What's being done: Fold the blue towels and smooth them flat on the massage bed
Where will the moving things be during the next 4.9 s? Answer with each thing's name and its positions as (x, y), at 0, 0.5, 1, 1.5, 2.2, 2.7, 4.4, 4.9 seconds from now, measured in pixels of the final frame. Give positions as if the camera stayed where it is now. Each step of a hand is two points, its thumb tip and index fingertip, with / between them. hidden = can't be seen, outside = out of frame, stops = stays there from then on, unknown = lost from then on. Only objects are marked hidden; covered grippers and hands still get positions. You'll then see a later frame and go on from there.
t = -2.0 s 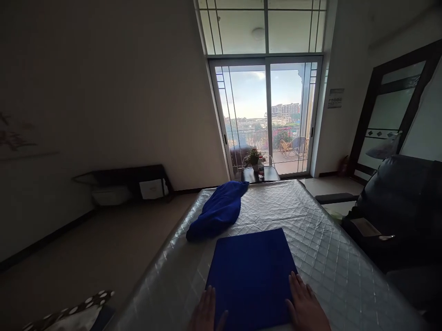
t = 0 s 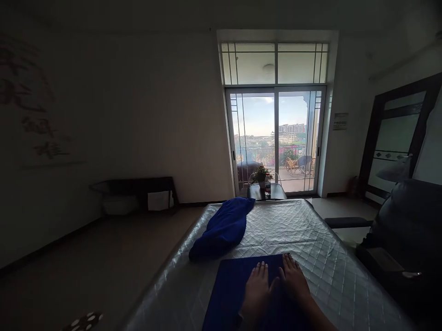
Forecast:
left hand: (276, 279)/(268, 266) (255, 267)/(248, 257) (238, 267)/(227, 258) (237, 267)/(228, 259) (274, 265)/(270, 255) (240, 269)/(239, 258) (235, 276)/(228, 266) (277, 292)/(271, 273)
right hand: (282, 270)/(282, 257) (282, 268)/(283, 256) (282, 269)/(283, 256) (278, 265)/(282, 253) (281, 265)/(282, 253) (281, 265)/(283, 253) (283, 272)/(284, 258) (285, 295)/(284, 277)

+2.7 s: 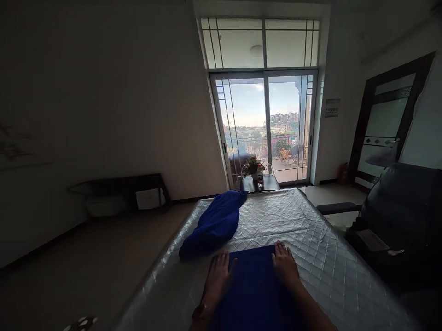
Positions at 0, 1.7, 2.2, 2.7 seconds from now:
left hand: (233, 262)/(232, 252) (227, 271)/(220, 261) (269, 283)/(264, 264) (212, 307)/(211, 288)
right hand: (274, 255)/(276, 243) (276, 262)/(277, 248) (278, 285)/(277, 266) (279, 284)/(280, 266)

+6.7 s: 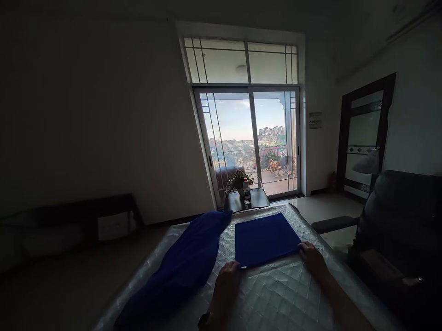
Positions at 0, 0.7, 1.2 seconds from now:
left hand: (238, 269)/(246, 270) (227, 265)/(230, 263) (192, 273)/(193, 272)

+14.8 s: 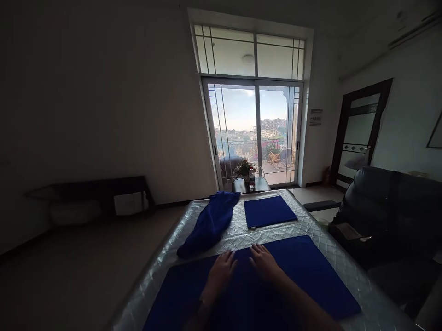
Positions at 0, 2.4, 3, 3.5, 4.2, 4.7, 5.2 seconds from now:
left hand: (241, 263)/(243, 254) (177, 279)/(182, 267) (248, 264)/(254, 254) unknown
right hand: (252, 260)/(250, 249) (306, 242)/(304, 235) (248, 264)/(244, 251) (301, 245)/(300, 237) (258, 260)/(258, 247) (278, 264)/(279, 251) (292, 264)/(289, 251)

